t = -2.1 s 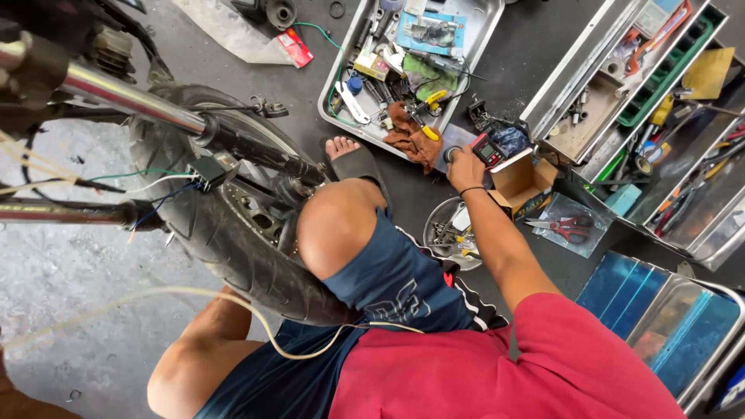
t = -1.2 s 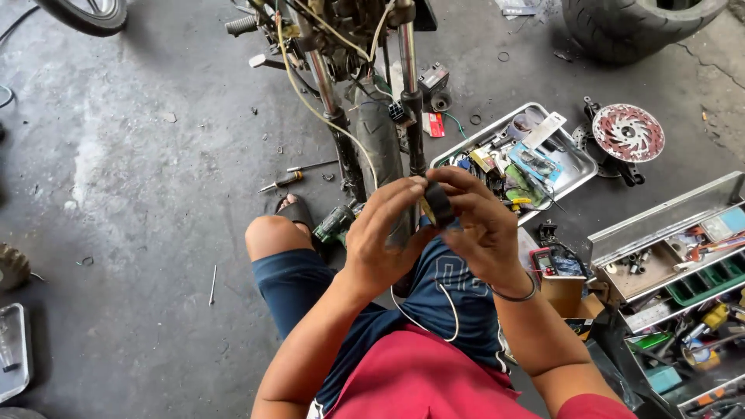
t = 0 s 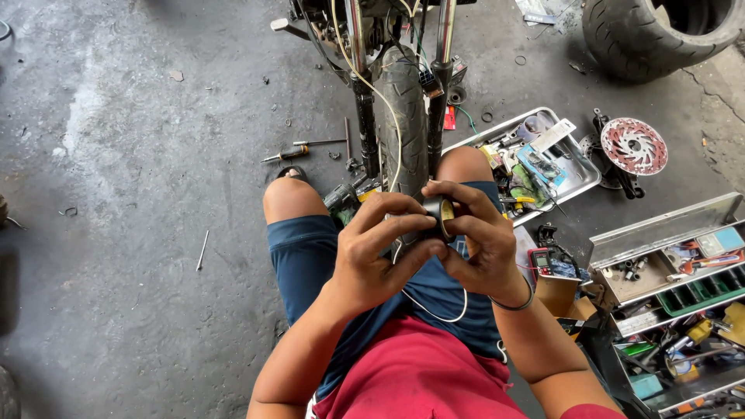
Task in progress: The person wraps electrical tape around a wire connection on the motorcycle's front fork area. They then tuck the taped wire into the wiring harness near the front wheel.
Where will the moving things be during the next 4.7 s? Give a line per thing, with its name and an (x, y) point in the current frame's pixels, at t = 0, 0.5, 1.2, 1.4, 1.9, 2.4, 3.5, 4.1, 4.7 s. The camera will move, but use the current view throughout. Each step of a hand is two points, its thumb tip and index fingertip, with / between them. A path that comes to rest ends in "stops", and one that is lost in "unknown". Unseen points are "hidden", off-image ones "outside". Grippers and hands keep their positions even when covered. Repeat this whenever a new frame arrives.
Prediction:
black electrical tape roll: (439, 218) (434, 221) (423, 226) (422, 231) (421, 233) (423, 234) (426, 238) (429, 228) (424, 230)
left hand: (435, 234)/(433, 222) (422, 235)/(426, 235) (409, 241)/(414, 240) (410, 247)/(411, 244) (407, 250)/(408, 252) (407, 253)/(408, 252) (415, 258)/(407, 258) (406, 241)/(405, 236) (404, 255)/(397, 226)
right hand: (435, 245)/(435, 236) (423, 240)/(428, 238) (414, 243)/(417, 241) (413, 249)/(420, 246) (414, 253)/(419, 249) (417, 256)/(422, 251) (416, 261)/(426, 255) (421, 245)/(427, 243) (414, 245)/(423, 244)

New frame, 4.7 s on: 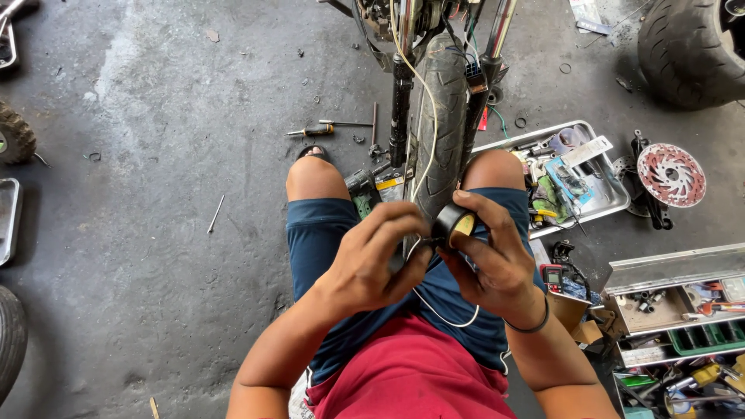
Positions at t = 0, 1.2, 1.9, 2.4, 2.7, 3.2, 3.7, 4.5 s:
black electrical tape roll: (454, 227) (399, 5) outside outside outside hidden hidden hidden
long cream wire: (434, 112) (428, 72) outside outside (407, 22) (371, 21) (366, 2) outside
left hand: (430, 250)/(428, 219) outside outside outside outside outside outside outside
right hand: (440, 241)/(449, 241) outside outside outside outside outside outside outside

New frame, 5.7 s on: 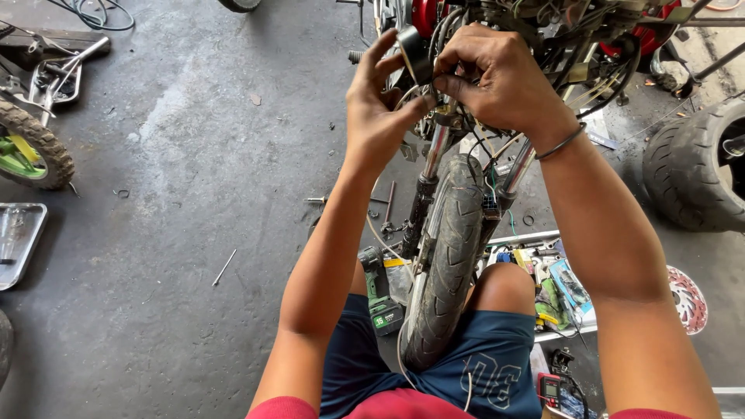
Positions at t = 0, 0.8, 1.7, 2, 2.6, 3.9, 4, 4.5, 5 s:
black electrical tape roll: (413, 55) (430, 106) (422, 81) (425, 88) hidden (423, 46) (424, 47) (429, 80) (431, 94)
long cream wire: (375, 230) (379, 214) (388, 208) (394, 206) (381, 222) (390, 218) (398, 211) (392, 206) (375, 213)
left hand: (426, 93)/(392, 36) (434, 95)/(432, 68) (426, 103)/(417, 55) (424, 101)/(425, 66) (415, 92)/(421, 81) (418, 86)/(415, 87) (423, 86)/(417, 87) (416, 90)/(416, 75) (427, 85)/(422, 80)
right hand: (437, 84)/(437, 73) (438, 80)/(440, 73) (441, 80)/(441, 77) (438, 81)/(440, 75) (413, 58)/(422, 69) (432, 43)/(437, 60) (436, 53)/(439, 62) (449, 96)/(446, 76) (436, 66)/(441, 66)

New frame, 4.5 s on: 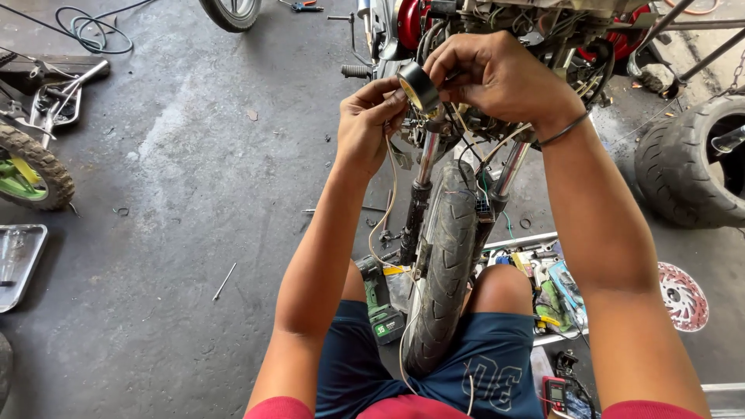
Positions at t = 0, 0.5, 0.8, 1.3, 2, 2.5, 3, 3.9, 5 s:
black electrical tape roll: (418, 87) (420, 100) (409, 85) (405, 59) (428, 107) (397, 58) (406, 47) (397, 44) (398, 61)
long cream wire: (388, 209) (371, 216) (382, 223) (394, 212) (387, 207) (380, 209) (409, 207) (374, 215) (386, 206)
left hand: (406, 97)/(406, 83) (416, 92)/(411, 86) (416, 101)/(422, 99) (411, 89)/(407, 96) (415, 94)/(415, 75) (410, 83)/(409, 94) (414, 85)/(409, 79) (405, 76)/(376, 54) (414, 82)/(409, 86)
right hand: (438, 101)/(433, 82) (423, 73)/(429, 73) (410, 71)/(426, 81) (416, 65)/(427, 39) (427, 70)/(433, 49) (411, 67)/(424, 53) (426, 55)/(446, 41) (421, 70)/(426, 51) (414, 61)/(422, 41)

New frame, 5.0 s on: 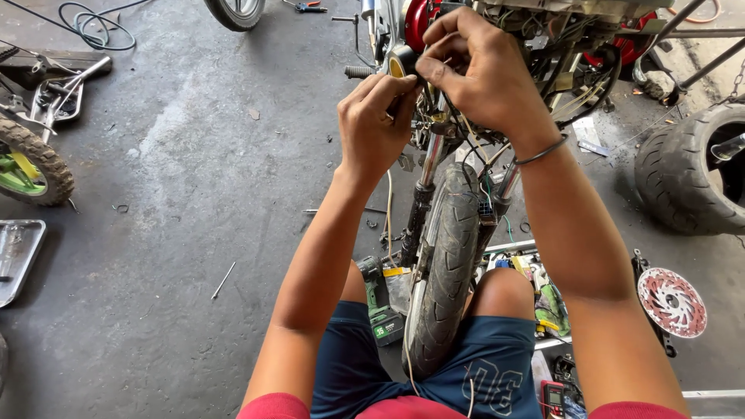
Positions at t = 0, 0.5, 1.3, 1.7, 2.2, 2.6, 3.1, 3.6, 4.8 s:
black electrical tape roll: (403, 65) (420, 50) (428, 104) (420, 105) (409, 107) (395, 37) (413, 112) (401, 56) (412, 90)
long cream wire: (389, 209) (408, 206) (405, 202) (394, 210) (385, 210) (379, 209) (394, 200) (388, 203) (400, 201)
left hand: (418, 87)/(414, 90) (419, 87)/(417, 92) (433, 99)/(427, 83) (413, 81)/(415, 82) (417, 80)/(409, 79) (403, 62)/(375, 10) (411, 89)/(417, 84) (406, 90)/(388, 34) (425, 98)/(414, 73)
right hand: (419, 66)/(428, 46) (427, 54)/(447, 38) (431, 72)/(440, 53) (433, 71)/(437, 49) (426, 77)/(418, 66) (423, 73)/(423, 60) (424, 81)/(425, 74) (422, 86)/(425, 76) (426, 83)/(430, 81)

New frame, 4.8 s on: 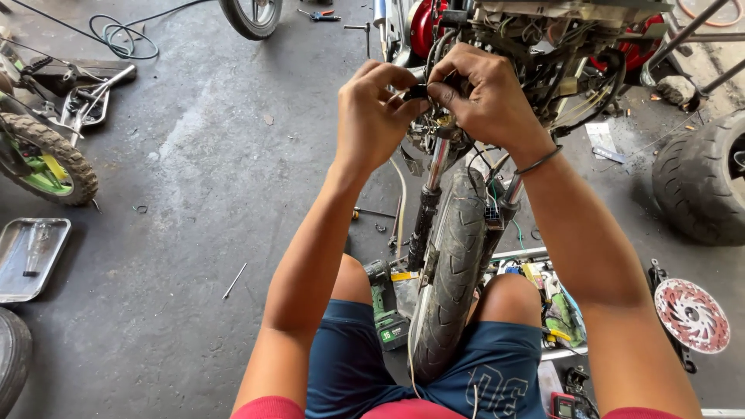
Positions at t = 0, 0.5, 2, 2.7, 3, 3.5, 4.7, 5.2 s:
black electrical tape roll: (416, 95) (411, 70) (419, 64) (425, 68) (431, 105) hidden (424, 67) (430, 116)
long cream wire: (403, 204) (396, 214) (382, 217) (416, 199) (394, 198) (392, 208) (426, 193) (391, 200)
left hand: (429, 104)/(417, 79) (417, 92)/(417, 94) (421, 91)/(416, 88) (409, 88)/(415, 72) (418, 90)/(426, 78) (421, 89)/(416, 79) (426, 101)/(425, 83) (423, 94)/(430, 83)
right hand: (430, 89)/(433, 87) (414, 58)/(421, 74) (421, 61)/(433, 38) (422, 83)/(425, 55) (434, 77)/(437, 68) (436, 75)/(437, 66) (438, 77)/(438, 66) (435, 67)/(442, 64)

